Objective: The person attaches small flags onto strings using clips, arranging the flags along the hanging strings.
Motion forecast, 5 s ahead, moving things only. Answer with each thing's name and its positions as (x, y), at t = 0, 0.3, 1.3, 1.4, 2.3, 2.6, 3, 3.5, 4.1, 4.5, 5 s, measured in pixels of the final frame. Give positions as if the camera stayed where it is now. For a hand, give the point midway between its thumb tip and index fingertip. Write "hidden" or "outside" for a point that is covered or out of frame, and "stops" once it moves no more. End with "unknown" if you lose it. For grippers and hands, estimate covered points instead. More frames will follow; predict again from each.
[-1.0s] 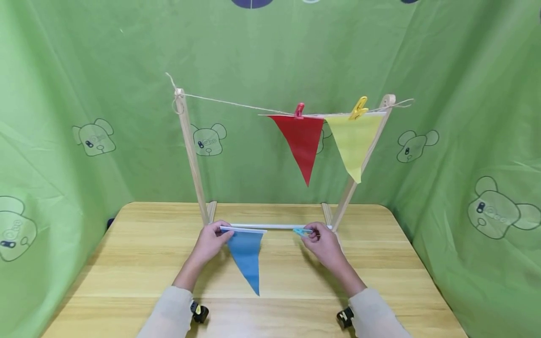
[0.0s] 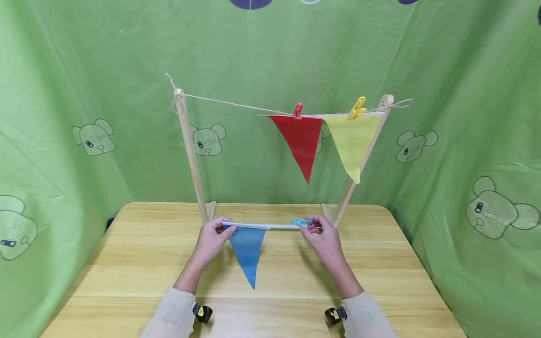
blue triangular flag: (249, 249) (249, 244) (243, 229) (243, 228) (238, 216) (236, 212) (236, 204) (235, 195) (237, 183) (237, 177) (238, 169)
light blue clip: (302, 223) (301, 218) (299, 210) (299, 209) (295, 195) (292, 189) (288, 184) (285, 176) (279, 164) (278, 155) (278, 147)
left hand: (249, 225) (250, 223) (245, 210) (244, 209) (239, 196) (236, 190) (235, 182) (234, 172) (234, 159) (232, 152) (232, 146)
right hand: (316, 223) (315, 219) (315, 210) (316, 209) (312, 195) (310, 190) (306, 186) (304, 177) (297, 165) (296, 156) (296, 148)

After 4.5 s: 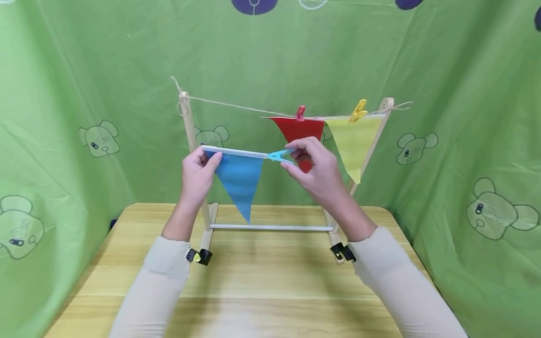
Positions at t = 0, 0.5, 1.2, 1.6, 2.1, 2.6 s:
blue triangular flag: (240, 177) (241, 170) (239, 164) (239, 159) (242, 154) (243, 148)
light blue clip: (281, 156) (281, 149) (270, 131) (268, 120) (262, 106) (257, 101)
left hand: (235, 154) (235, 147) (231, 139) (233, 136) (233, 130) (235, 124)
right hand: (298, 157) (298, 149) (287, 132) (285, 121) (280, 106) (273, 102)

